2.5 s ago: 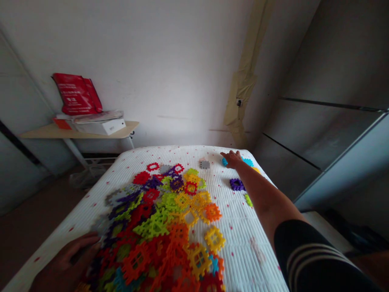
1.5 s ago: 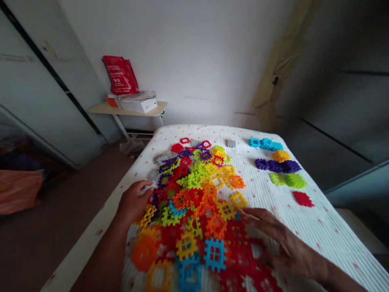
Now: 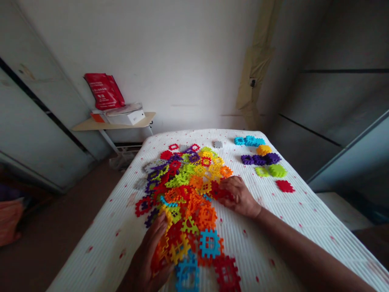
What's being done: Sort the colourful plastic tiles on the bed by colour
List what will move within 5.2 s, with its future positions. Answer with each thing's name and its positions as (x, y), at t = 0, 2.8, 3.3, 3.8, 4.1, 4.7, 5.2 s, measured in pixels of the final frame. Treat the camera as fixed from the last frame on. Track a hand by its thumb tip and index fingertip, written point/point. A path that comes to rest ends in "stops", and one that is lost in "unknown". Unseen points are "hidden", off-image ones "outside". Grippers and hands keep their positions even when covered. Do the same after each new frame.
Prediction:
small blue plastic tile: (207, 198) (238, 139) stops
red four-pane window tile: (222, 195) (229, 200) stops
right hand: (221, 199)/(218, 189) (241, 145)/(235, 136) (242, 144)/(236, 136) (223, 156)/(218, 153) (201, 194)/(199, 197) (201, 197)/(201, 195) (208, 192)/(206, 188)

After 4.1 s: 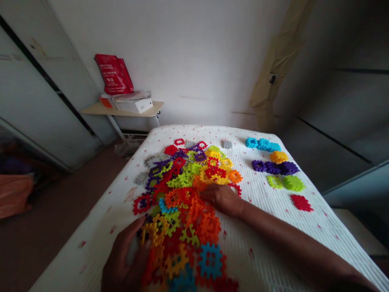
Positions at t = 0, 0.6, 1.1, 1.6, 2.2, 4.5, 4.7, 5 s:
blue open-frame tile: hidden hidden (211, 189) (216, 178) (227, 176) (255, 137) hidden hidden
right hand: (206, 199)/(203, 202) (205, 202)/(205, 199) (214, 197)/(211, 193) (218, 182)/(215, 173) (228, 175)/(226, 172) (257, 142)/(253, 129) (257, 144)/(251, 131) (255, 144)/(248, 131)

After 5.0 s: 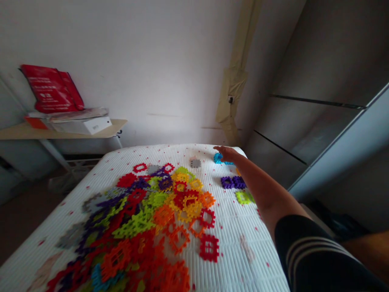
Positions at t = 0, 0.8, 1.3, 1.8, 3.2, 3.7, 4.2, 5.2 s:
blue lattice tile: (103, 278) (103, 278) (118, 264) (121, 249) (230, 155) (229, 156) (229, 157) hidden
right hand: (222, 160)/(214, 148) (159, 231)/(143, 225) (150, 246)/(145, 236) (147, 250)/(139, 231) (232, 160)/(228, 148) (232, 162)/(227, 149) (225, 159)/(223, 148) (204, 246)/(201, 243)

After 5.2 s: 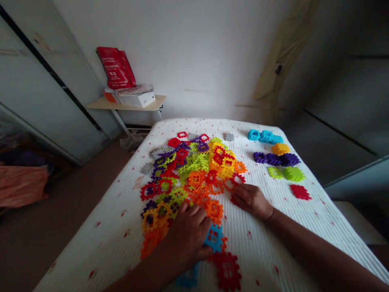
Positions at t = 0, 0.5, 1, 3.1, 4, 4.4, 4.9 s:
blue four-pane window tile: (213, 238) (211, 238) (207, 197) (266, 134) hidden hidden hidden
blue square frame tile: (187, 277) (187, 277) (187, 277) hidden (195, 249) (203, 182) (210, 175)
left hand: (213, 250)/(209, 231) (205, 244)/(207, 230) (202, 195)/(197, 188) (170, 169)/(166, 165) (185, 262)/(191, 264) (196, 188)/(196, 190) (205, 179)/(205, 178)
right hand: (234, 196)/(232, 194) (233, 195)/(233, 196) (235, 189)/(231, 185) (270, 137)/(268, 126) (244, 197)/(236, 190) (241, 188)/(234, 180) (214, 184)/(210, 166)

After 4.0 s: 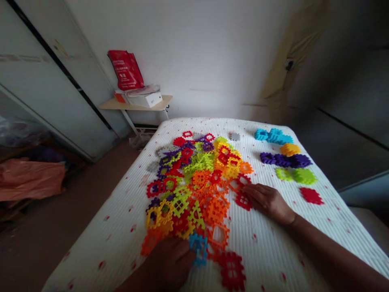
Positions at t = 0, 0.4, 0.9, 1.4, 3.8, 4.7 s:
blue square frame tile: (198, 249) (209, 182) (215, 174) (218, 172) (264, 131) hidden
left hand: (188, 261)/(193, 264) (200, 188)/(199, 189) (209, 179)/(209, 178) (214, 183)/(212, 179) (151, 171)/(147, 168) (162, 250)/(159, 206)
right hand: (249, 198)/(241, 191) (246, 189)/(239, 181) (218, 184)/(214, 166) (232, 176)/(229, 164) (265, 136)/(262, 125) (235, 228)/(226, 218)

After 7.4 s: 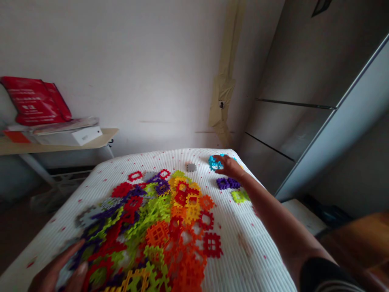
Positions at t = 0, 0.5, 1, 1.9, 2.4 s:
right hand: (217, 173)/(213, 159) (218, 161)/(213, 151) (218, 162)/(212, 152) (212, 209)/(209, 202) (195, 221)/(193, 209)

